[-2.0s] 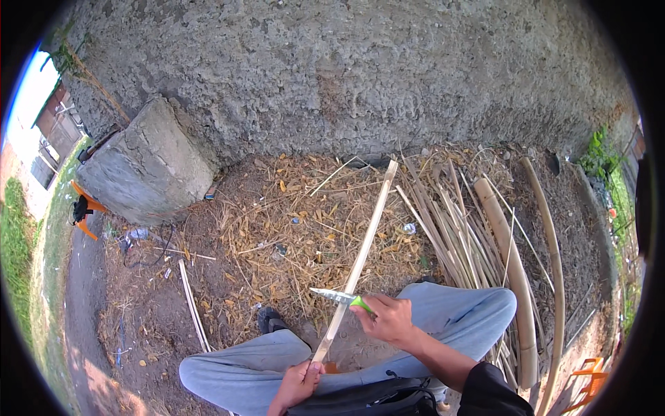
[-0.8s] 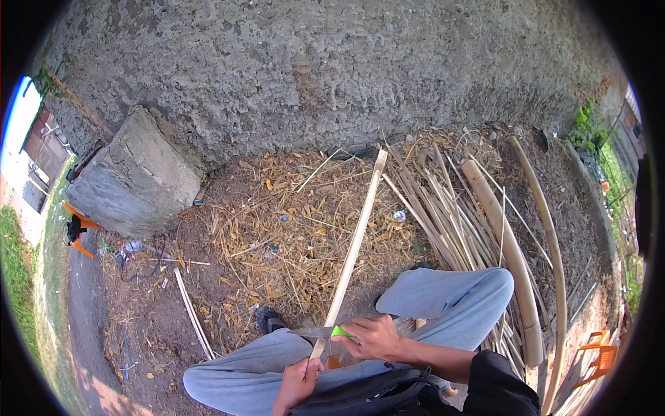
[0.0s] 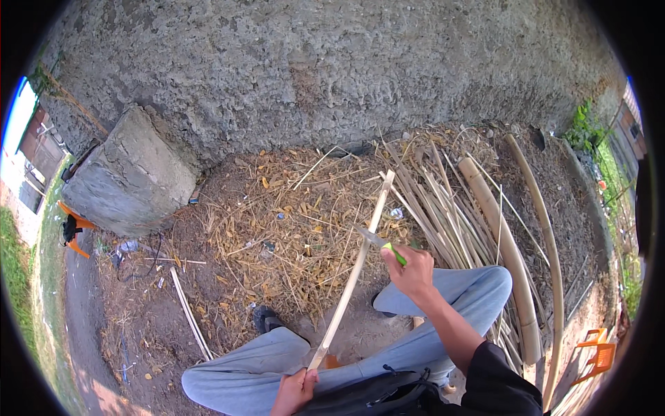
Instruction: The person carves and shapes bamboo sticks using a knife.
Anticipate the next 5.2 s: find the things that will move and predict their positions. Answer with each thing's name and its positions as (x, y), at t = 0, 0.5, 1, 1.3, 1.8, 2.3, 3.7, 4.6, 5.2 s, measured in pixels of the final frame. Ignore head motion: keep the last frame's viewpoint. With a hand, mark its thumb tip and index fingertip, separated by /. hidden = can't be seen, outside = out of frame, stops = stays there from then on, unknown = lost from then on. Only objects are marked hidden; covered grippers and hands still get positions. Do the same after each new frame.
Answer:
green-handled knife: (384, 245) (364, 257) (356, 285) (403, 221) (348, 287) (318, 336) (338, 304) (354, 281) (351, 274)
flat bamboo strip: (355, 270) (352, 266) (351, 258) (361, 273) (348, 267) (331, 254) (324, 253) (335, 258) (344, 263)
left hand: (314, 373)/(315, 378) (312, 370)/(313, 372) (310, 369)/(309, 371) (309, 379)/(309, 383) (302, 374)/(302, 380) (298, 365)/(298, 370) (308, 358)/(315, 355) (307, 367)/(314, 364) (300, 374)/(302, 391)
right hand: (386, 256)/(392, 256) (367, 270)/(375, 268) (356, 291)/(365, 286) (398, 231)/(406, 233) (354, 295)/(361, 288) (323, 342)/(328, 333) (337, 316)/(345, 309) (345, 298)/(353, 292) (354, 281)/(361, 277)

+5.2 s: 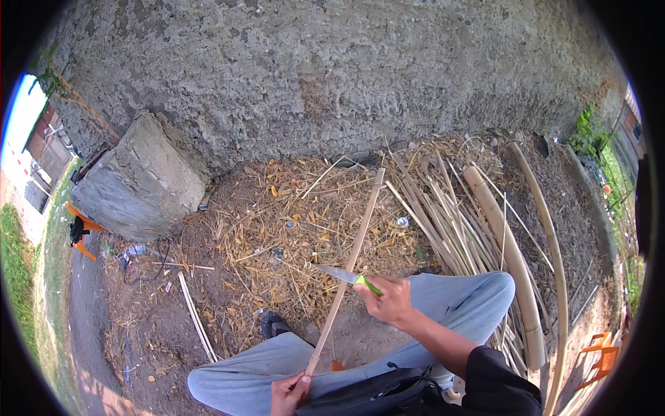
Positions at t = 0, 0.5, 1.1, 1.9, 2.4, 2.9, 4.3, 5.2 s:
green-handled knife: (356, 279) (333, 334) (343, 312) (352, 296) (380, 240) (383, 232) (402, 255) (362, 284)
flat bamboo strip: (349, 268) (336, 252) (340, 262) (341, 261) (350, 271) (349, 273) (319, 272) (362, 275)
left hand: (305, 376)/(307, 392) (311, 360)/(318, 358) (313, 366)/(320, 366) (308, 372)/(318, 376) (309, 377)/(313, 392) (308, 381)/(307, 397) (291, 379)/(295, 396) (313, 369)/(325, 368)
right hand: (359, 285)/(366, 281) (338, 339)/(344, 330) (349, 312)/(355, 307) (360, 291)/(367, 285) (376, 255)/(382, 254) (382, 241)/(389, 242) (402, 248)/(399, 258) (344, 297)/(338, 304)

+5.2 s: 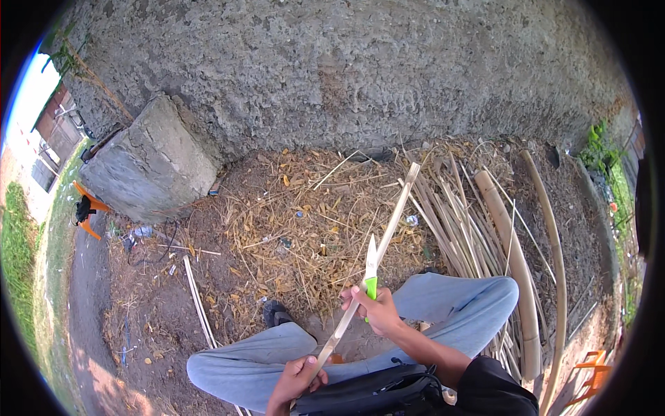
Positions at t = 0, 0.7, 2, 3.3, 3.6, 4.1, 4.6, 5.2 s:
green-handled knife: (371, 278) (440, 243) (545, 267) hidden hidden hidden hidden hidden
flat bamboo strip: (372, 268) (117, 261) hidden hidden hidden hidden hidden hidden
left hand: (316, 360)/(327, 360) (174, 397)/(165, 393) (177, 360)/(192, 360) (203, 342)/(196, 336) stops
right hand: (353, 289)/(346, 296) (417, 252)/(408, 251) (538, 258)/(531, 273) (473, 311)/(476, 314) (472, 311)/(476, 313) (473, 310)/(476, 311) (474, 309)/(477, 308) (491, 286)/(496, 282)

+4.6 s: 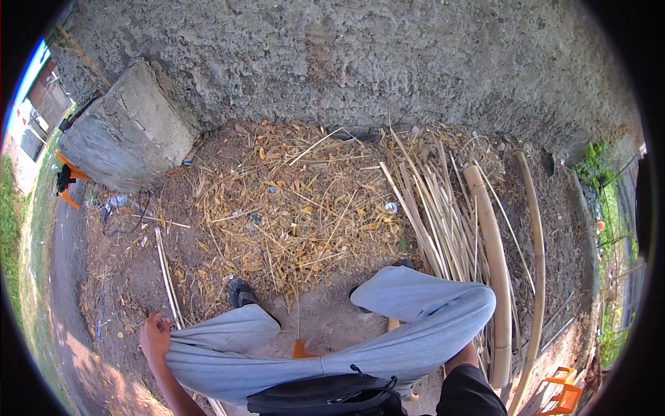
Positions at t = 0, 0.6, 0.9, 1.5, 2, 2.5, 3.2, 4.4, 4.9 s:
green-handled knife: hidden hidden (542, 250) (581, 226) (462, 236) (429, 243) (435, 246) (443, 247) (440, 246)
thin bamboo strip: hidden hidden (539, 201) (547, 191) (431, 231) (412, 240) (409, 245) (415, 243) (406, 247)
left hand: (165, 323)/(158, 317) (167, 323)/(159, 317) (167, 322)/(160, 317) (166, 311)/(167, 321) (253, 274)/(237, 256) (283, 280)/(278, 268) (287, 285)/(286, 285) (276, 279)/(280, 274) (277, 277)/(281, 283)
right hand: (447, 308)/(451, 308) (468, 288)/(474, 284) (539, 253)/(541, 248) (564, 204)/(565, 192) (441, 236)/(441, 227) (408, 243)/(408, 241) (412, 243)/(408, 241) (423, 242)/(421, 239) (420, 243)/(416, 240)

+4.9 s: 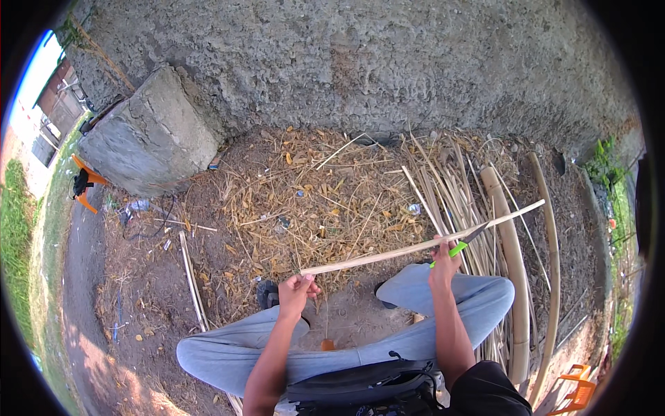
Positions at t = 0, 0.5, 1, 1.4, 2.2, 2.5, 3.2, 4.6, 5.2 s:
green-handled knife: (463, 242) (465, 245) (466, 244) (457, 243) (450, 242) (451, 241) (453, 236) (379, 304) (338, 302)
thin bamboo strip: (432, 243) (434, 244) (433, 243) (436, 240) (438, 236) (437, 238) (440, 233) (335, 285) (335, 242)
left hand: (310, 276)/(314, 281) (308, 280)/(310, 287) (293, 280)/(285, 263) (317, 279)/(310, 265) (315, 297)/(317, 290) (311, 293)/(314, 287) (296, 275)/(295, 277) (307, 299)/(294, 287) (304, 322)/(315, 325)
right hand: (445, 240)/(441, 238) (447, 240)/(444, 237) (448, 240)/(444, 238) (439, 241)/(436, 238) (431, 244)/(428, 238) (432, 243)/(430, 237) (437, 238)/(436, 231) (378, 267)/(376, 267) (346, 307)/(347, 299)

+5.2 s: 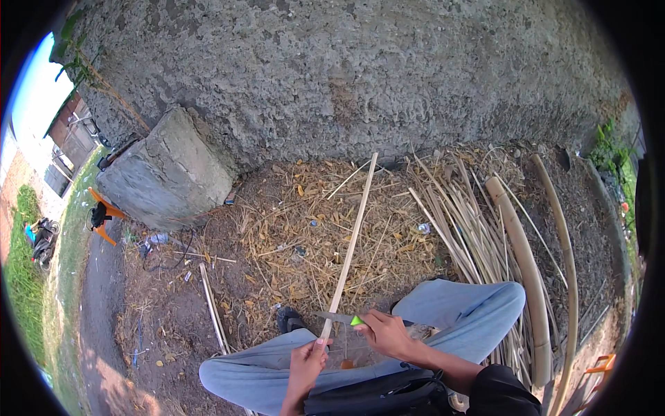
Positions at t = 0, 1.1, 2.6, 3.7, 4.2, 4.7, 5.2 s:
green-handled knife: (352, 320) (352, 333) (385, 297) (416, 248) (401, 254) (386, 266) hidden
thin bamboo strip: (346, 265) (362, 270) (378, 278) (369, 307) (363, 306) (361, 303) (354, 307)
left hand: (321, 341)/(332, 343) (333, 340)/(347, 350) (330, 361)/(340, 371) (307, 390)/(313, 396) (303, 392)/(308, 400) stops
right hand: (359, 324)/(360, 317) (355, 340)/(360, 334) (381, 305)/(388, 303) (416, 250)/(421, 253) (403, 260)/(409, 259) (393, 265)/(400, 267) (445, 244)/(443, 260)

